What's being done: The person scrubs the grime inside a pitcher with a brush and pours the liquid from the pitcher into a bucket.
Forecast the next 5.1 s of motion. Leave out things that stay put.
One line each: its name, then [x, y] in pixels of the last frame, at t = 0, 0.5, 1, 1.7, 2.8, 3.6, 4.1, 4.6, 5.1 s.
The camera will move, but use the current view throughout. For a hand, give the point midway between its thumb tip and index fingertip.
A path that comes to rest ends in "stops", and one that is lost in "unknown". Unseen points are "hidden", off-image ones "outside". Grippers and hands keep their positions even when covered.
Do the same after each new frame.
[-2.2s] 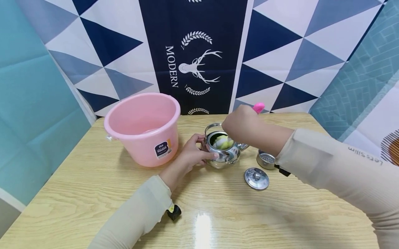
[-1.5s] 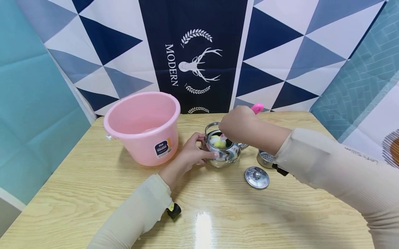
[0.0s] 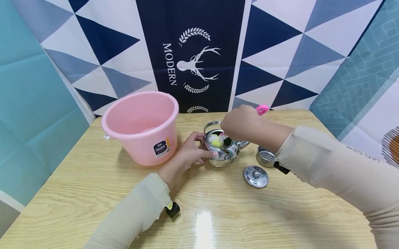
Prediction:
right hand: [240, 134] [244, 133] [242, 138] [239, 133] [238, 137] [246, 134] [242, 140] [243, 133] [250, 134]

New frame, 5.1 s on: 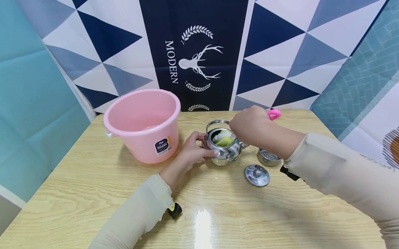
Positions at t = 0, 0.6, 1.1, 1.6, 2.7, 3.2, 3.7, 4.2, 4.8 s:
yellow sponge brush with pink handle: [247, 128] [243, 128] [241, 128] [245, 128] [238, 123] [243, 123] [242, 124] [245, 124] [249, 121]
right hand: [252, 133] [244, 138] [244, 133] [251, 135] [239, 128] [246, 131] [245, 133] [246, 132] [252, 128]

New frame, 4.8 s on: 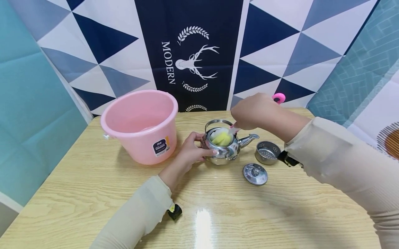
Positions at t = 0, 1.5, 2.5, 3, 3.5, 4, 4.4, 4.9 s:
yellow sponge brush with pink handle: [246, 120] [262, 115] [268, 128] [269, 135] [270, 142] [268, 146] [281, 142] [308, 141]
right hand: [248, 128] [267, 121] [276, 134] [275, 139] [276, 145] [276, 151] [287, 147] [313, 145]

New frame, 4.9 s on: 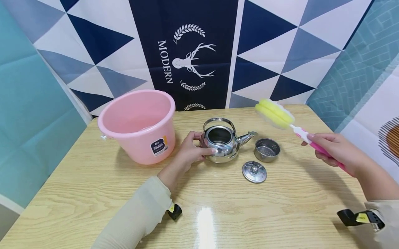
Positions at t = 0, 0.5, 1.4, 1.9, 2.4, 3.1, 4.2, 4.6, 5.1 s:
yellow sponge brush with pink handle: [307, 138] [316, 147] [313, 156] stops
left hand: [216, 143] [216, 143] [216, 143] [216, 144] [216, 143] [216, 143] [213, 135] [212, 136] [212, 132]
right hand: [312, 142] [323, 152] [323, 162] unknown

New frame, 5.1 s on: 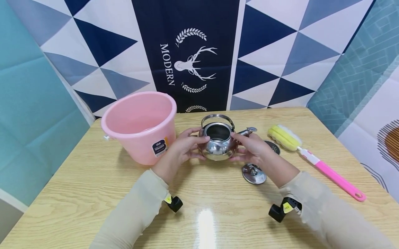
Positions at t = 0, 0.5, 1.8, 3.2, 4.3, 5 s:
stainless steel teapot: [218, 141] [221, 132] [188, 93] [145, 85] [140, 83] [140, 80]
left hand: [213, 133] [215, 123] [177, 85] [134, 81] [135, 86] [134, 85]
right hand: [241, 135] [244, 124] [214, 84] [169, 79] [169, 83] [169, 84]

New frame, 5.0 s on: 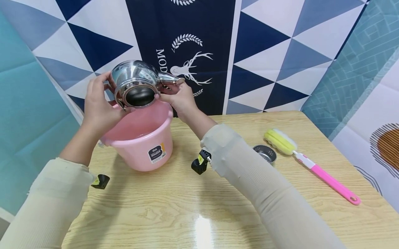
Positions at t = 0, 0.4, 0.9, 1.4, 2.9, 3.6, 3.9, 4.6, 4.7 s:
stainless steel teapot: [135, 84] [134, 83] [133, 82] [131, 79] [125, 73] [127, 78] [126, 80] [131, 81] [132, 82]
left hand: [129, 90] [127, 87] [127, 87] [124, 84] [116, 79] [113, 83] [112, 83] [125, 87] [127, 88]
right hand: [165, 89] [165, 88] [166, 87] [165, 85] [162, 80] [163, 85] [163, 86] [163, 89] [163, 89]

